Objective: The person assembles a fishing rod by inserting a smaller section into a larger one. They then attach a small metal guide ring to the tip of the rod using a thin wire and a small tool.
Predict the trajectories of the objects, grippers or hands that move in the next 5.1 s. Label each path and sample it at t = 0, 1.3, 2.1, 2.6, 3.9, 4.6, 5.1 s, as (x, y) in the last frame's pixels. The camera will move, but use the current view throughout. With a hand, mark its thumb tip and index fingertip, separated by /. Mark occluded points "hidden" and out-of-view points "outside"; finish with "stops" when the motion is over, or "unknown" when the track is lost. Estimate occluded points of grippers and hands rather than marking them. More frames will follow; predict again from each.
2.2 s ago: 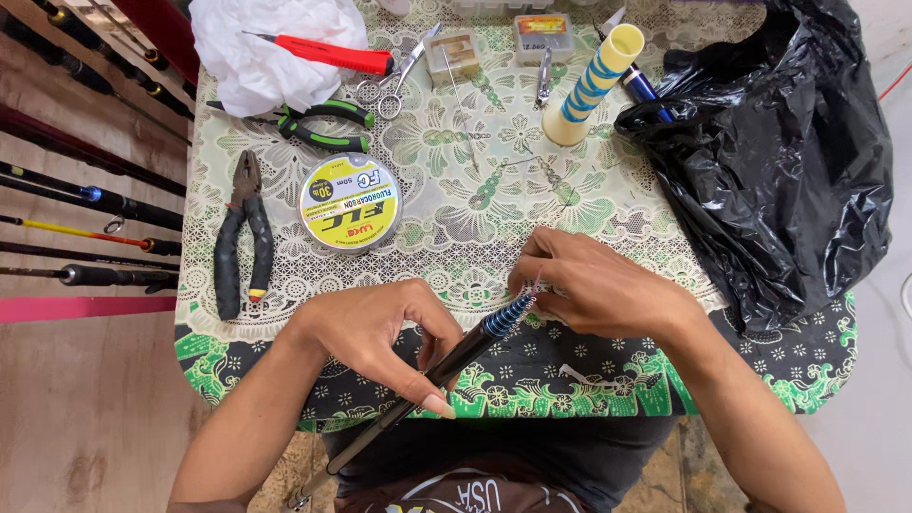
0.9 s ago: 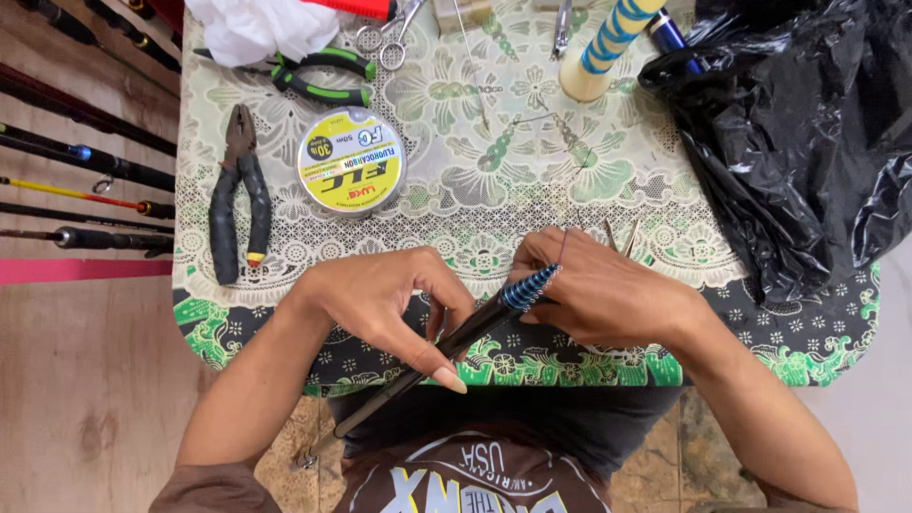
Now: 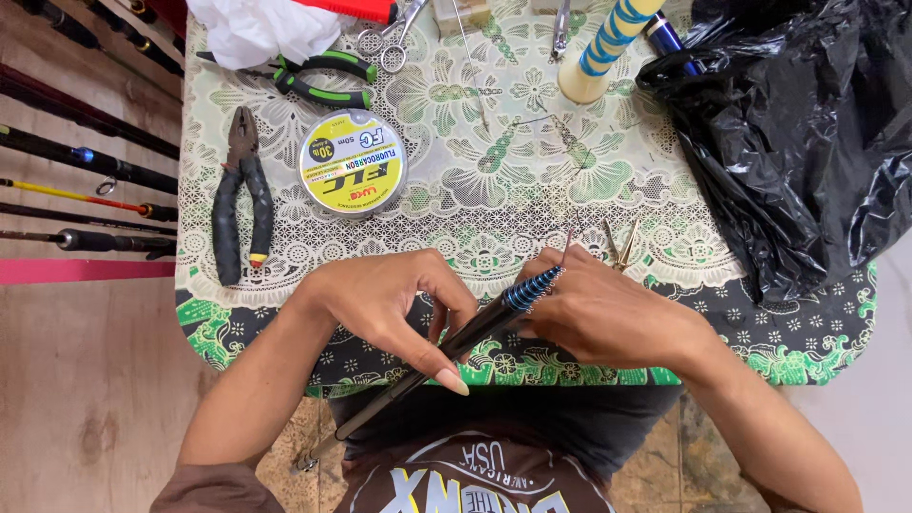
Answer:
left hand: (459, 386)/(461, 364) (471, 401)/(435, 367) (491, 353)/(488, 336) (483, 352)/(476, 316) (489, 341)/(483, 320) (489, 336)/(495, 317) (495, 334)/(493, 308)
right hand: (526, 334)/(537, 338) (622, 321)/(667, 301) outside unknown

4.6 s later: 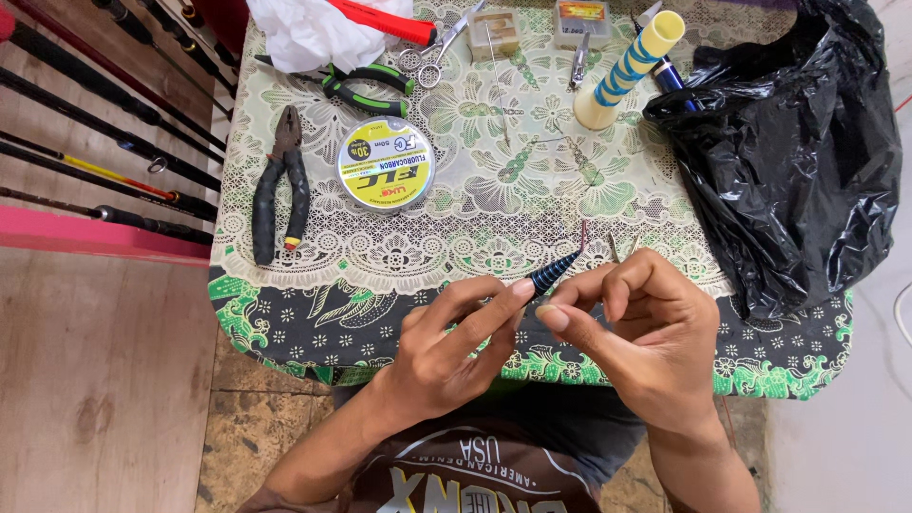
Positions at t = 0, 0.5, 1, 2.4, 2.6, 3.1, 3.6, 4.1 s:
black telescopic fishing rod with blue-ringed tip: (487, 322) (483, 318) (478, 315) (513, 275) (514, 272) (521, 275) (522, 278) (511, 274)
left hand: (511, 308)/(522, 285) (516, 308)/(520, 278) (516, 309)/(517, 269) (547, 272)/(549, 223) (546, 266)/(550, 218) (569, 283)/(553, 220) (566, 272)/(556, 222) (535, 264)/(540, 221)
right hand: (548, 314)/(618, 320) (572, 320)/(623, 317) (579, 309)/(630, 310) (586, 257)/(602, 245) (569, 265)/(574, 254) (562, 286)/(556, 292) (555, 294)/(553, 305) (550, 293)/(553, 278)

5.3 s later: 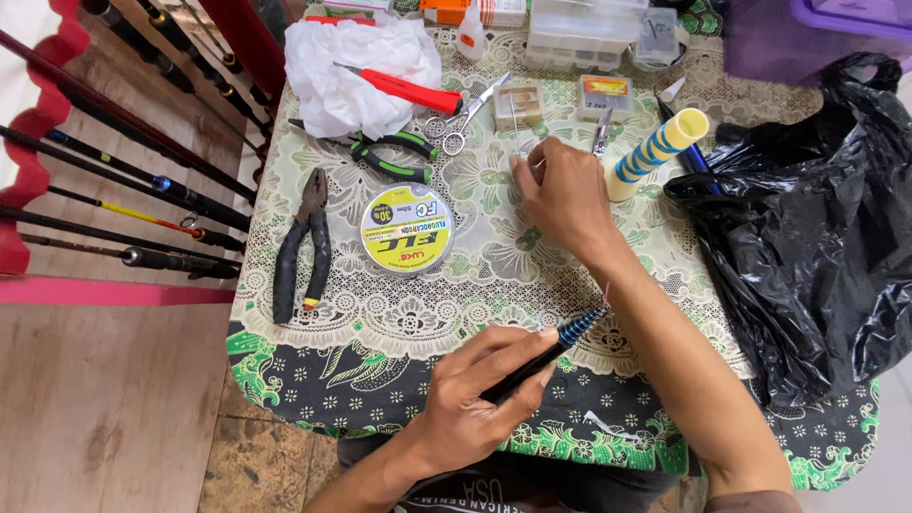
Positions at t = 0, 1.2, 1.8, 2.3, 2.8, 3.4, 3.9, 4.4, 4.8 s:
long thin metal needle: (514, 168) (478, 251) (477, 250) (478, 251) (543, 313) (642, 408) (629, 400) (634, 404) (691, 382)
right hand: (514, 161)/(533, 171) (483, 252)/(487, 258) (483, 252)/(486, 257) (484, 253)/(487, 257) (571, 285)/(572, 283) (653, 427)/(661, 420) (644, 418)/(652, 412) (651, 424)/(658, 417) (708, 395)/(713, 394)

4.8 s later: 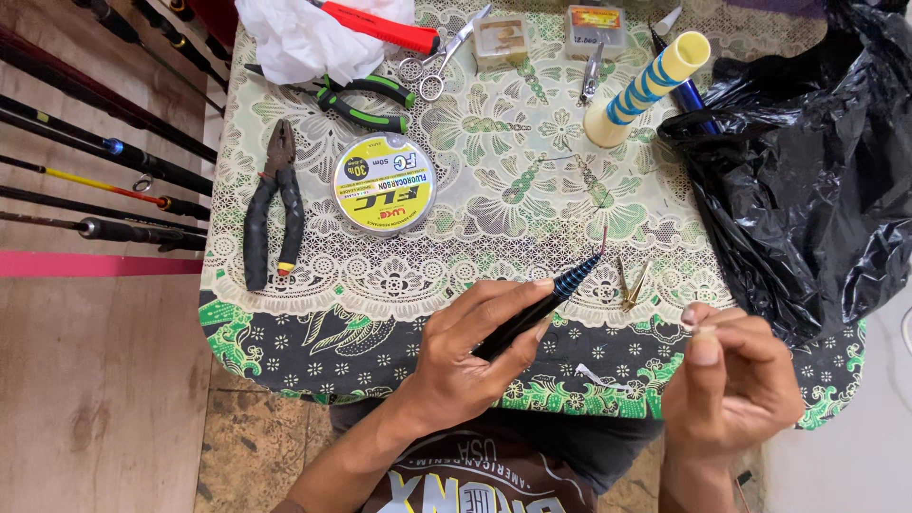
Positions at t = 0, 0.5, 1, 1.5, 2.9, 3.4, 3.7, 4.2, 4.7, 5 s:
black telescopic fishing rod with blue-ringed tip: (502, 338) (502, 337) (504, 337) (510, 335) (520, 338) (541, 345) (546, 344) (550, 349) (554, 341) (553, 342)
long thin metal needle: (687, 328) (654, 217) (514, 86) (501, 117) (508, 137) stops
gold nail clipper: (628, 288) (628, 288) (628, 288) (628, 288) (628, 288) (643, 296) (682, 283) (751, 309) (650, 310) (642, 312)
left hand: (539, 326)/(544, 285) (540, 330)/(540, 286) (539, 330)/(540, 285) (544, 329)/(546, 283) (553, 334)/(551, 282) (582, 338)/(579, 279) (588, 336)/(591, 285) (591, 338)/(599, 296) (592, 339)/(579, 272) (594, 341)/(580, 274)
right hand: (703, 340)/(708, 340) (654, 228)/(653, 234) (509, 95)/(519, 115) (498, 88)/(509, 105) (638, 271)/(644, 266) (624, 289)/(636, 291) (672, 299)/(670, 303) (763, 326)/(774, 287) (666, 352)/(669, 273) (663, 352)/(656, 279)

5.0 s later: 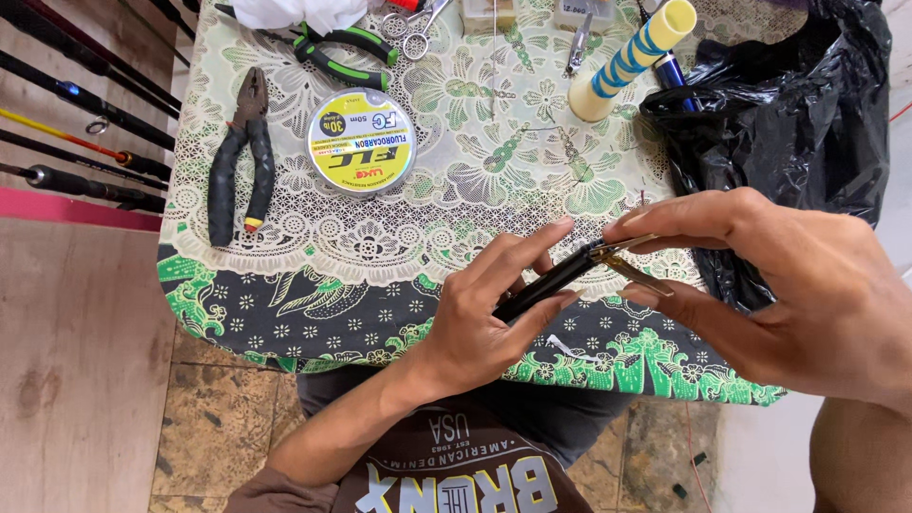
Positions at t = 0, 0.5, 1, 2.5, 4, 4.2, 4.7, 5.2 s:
black telescopic fishing rod with blue-ringed tip: (530, 295) (530, 295) (531, 297) (531, 298) (517, 288) (513, 290) (496, 287) (493, 280)
left hand: (571, 296)/(561, 225) (571, 294)/(565, 224) (571, 297)/(561, 226) (571, 297)/(570, 234) (550, 289)/(550, 229) (550, 294)/(538, 212) (546, 290)/(526, 201) (541, 273)/(540, 213)
right hand: (639, 299)/(636, 223) (645, 301)/(632, 230) (644, 301)/(632, 230) (654, 310)/(628, 249) (619, 247)/(626, 227) (632, 300)/(580, 217) (592, 294)/(576, 270) (629, 294)/(614, 283)

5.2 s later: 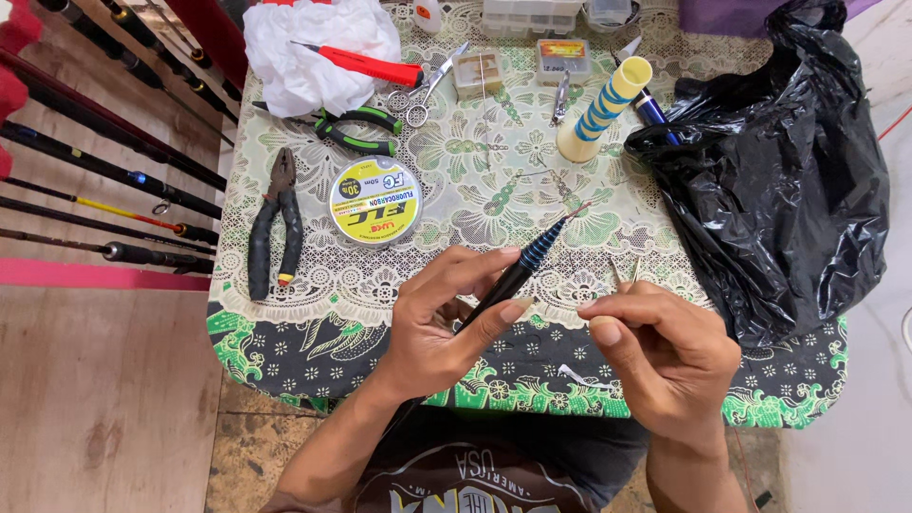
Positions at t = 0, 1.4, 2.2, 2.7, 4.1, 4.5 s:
black telescopic fishing rod with blue-ringed tip: (477, 316) (481, 292) (479, 293) (477, 298) (480, 291) (473, 291)
left hand: (520, 307)/(512, 256) (514, 293)/(509, 246) (496, 281)/(510, 253) (511, 291)/(510, 271) stops
right hand: (597, 321)/(586, 312) (605, 289)/(601, 292) (628, 286)/(624, 290) (625, 284)/(622, 289) (608, 295)/(606, 291) (623, 303)/(618, 297)

